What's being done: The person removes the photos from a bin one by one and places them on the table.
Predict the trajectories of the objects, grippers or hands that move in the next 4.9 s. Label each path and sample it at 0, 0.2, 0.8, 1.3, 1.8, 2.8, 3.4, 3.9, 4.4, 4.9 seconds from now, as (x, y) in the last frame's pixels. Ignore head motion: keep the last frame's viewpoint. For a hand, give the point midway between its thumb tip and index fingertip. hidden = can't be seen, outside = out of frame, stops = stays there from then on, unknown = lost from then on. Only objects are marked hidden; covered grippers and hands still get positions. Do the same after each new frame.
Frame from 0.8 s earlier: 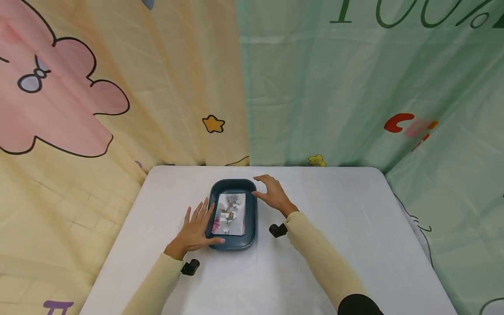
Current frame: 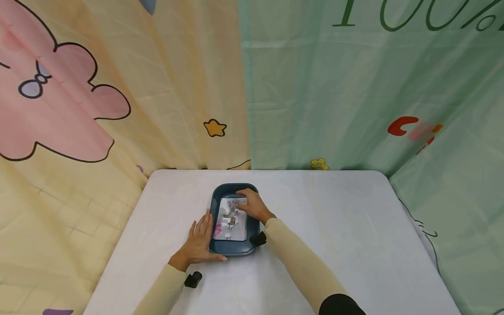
pale gray kitten photo with pink flowers: (232, 219) (232, 219) (231, 220) (231, 230) (231, 230) (231, 227) (230, 227) (237, 218) (261, 199) (282, 197)
right hand: (234, 200) (231, 199) (230, 207) (229, 212) (227, 212) (227, 209) (232, 208) (245, 198) (273, 181) (292, 180)

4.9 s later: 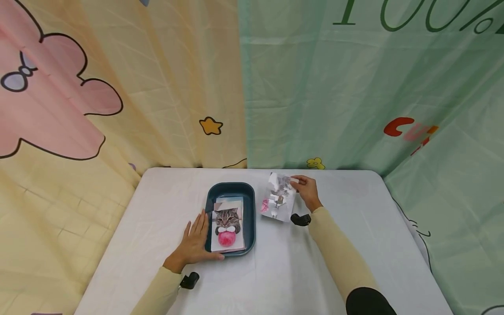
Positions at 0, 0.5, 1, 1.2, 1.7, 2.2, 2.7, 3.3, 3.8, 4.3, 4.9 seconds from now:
right hand: (289, 180) (289, 189) (291, 189) (288, 187) (264, 187) (233, 197) (223, 204) (225, 212) (223, 214) (222, 210) (223, 210)

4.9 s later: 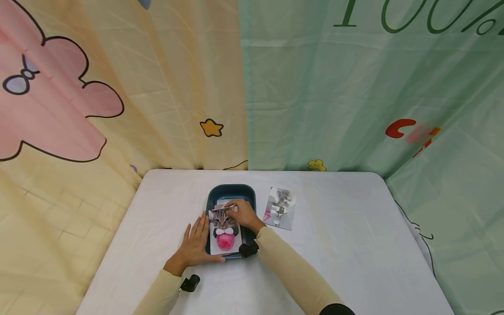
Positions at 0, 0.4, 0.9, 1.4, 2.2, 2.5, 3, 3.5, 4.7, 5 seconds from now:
tabby cat photo with pink ball: (225, 231) (229, 229) (245, 213) (278, 202) (314, 207) stops
right hand: (223, 211) (230, 210) (252, 195) (287, 186) (321, 191) (322, 191) (313, 186) (273, 195) (225, 209) (226, 214)

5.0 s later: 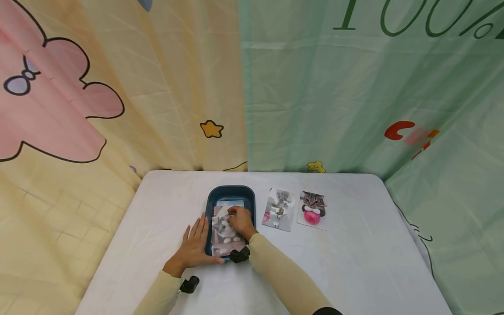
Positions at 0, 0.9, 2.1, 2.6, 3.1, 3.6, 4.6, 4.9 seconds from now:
pinkish photo of gray and white cat: (228, 234) (228, 236) (229, 234) (241, 220) (269, 211) (311, 211) (347, 216) (346, 218)
right hand: (225, 215) (223, 218) (227, 216) (246, 203) (275, 195) (319, 197) (356, 203) (356, 199)

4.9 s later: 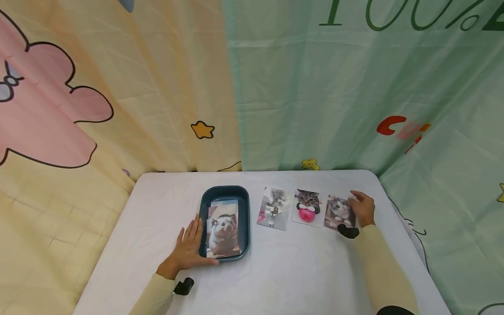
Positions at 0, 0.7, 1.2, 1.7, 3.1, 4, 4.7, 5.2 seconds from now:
white hamster photo: (223, 230) (223, 230) (223, 230) (223, 230) (218, 238) (232, 227) (270, 221) (317, 224)
right hand: (350, 196) (287, 190) (243, 200) (217, 213) (214, 219) (237, 208) (275, 202) (322, 206)

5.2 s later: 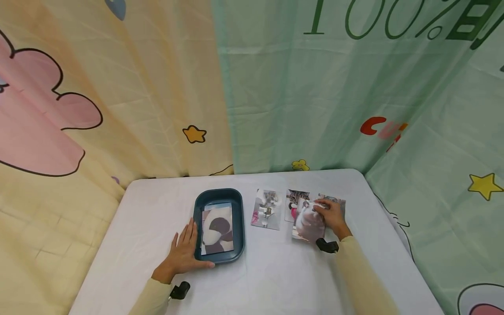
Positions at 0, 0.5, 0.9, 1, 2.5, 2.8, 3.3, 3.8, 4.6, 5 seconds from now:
white hamster photo: (310, 221) (351, 229) (364, 237) stops
right hand: (313, 205) (357, 216) (370, 225) (371, 225) (256, 199) (235, 202) (218, 208) (213, 214) (210, 223) (212, 219)

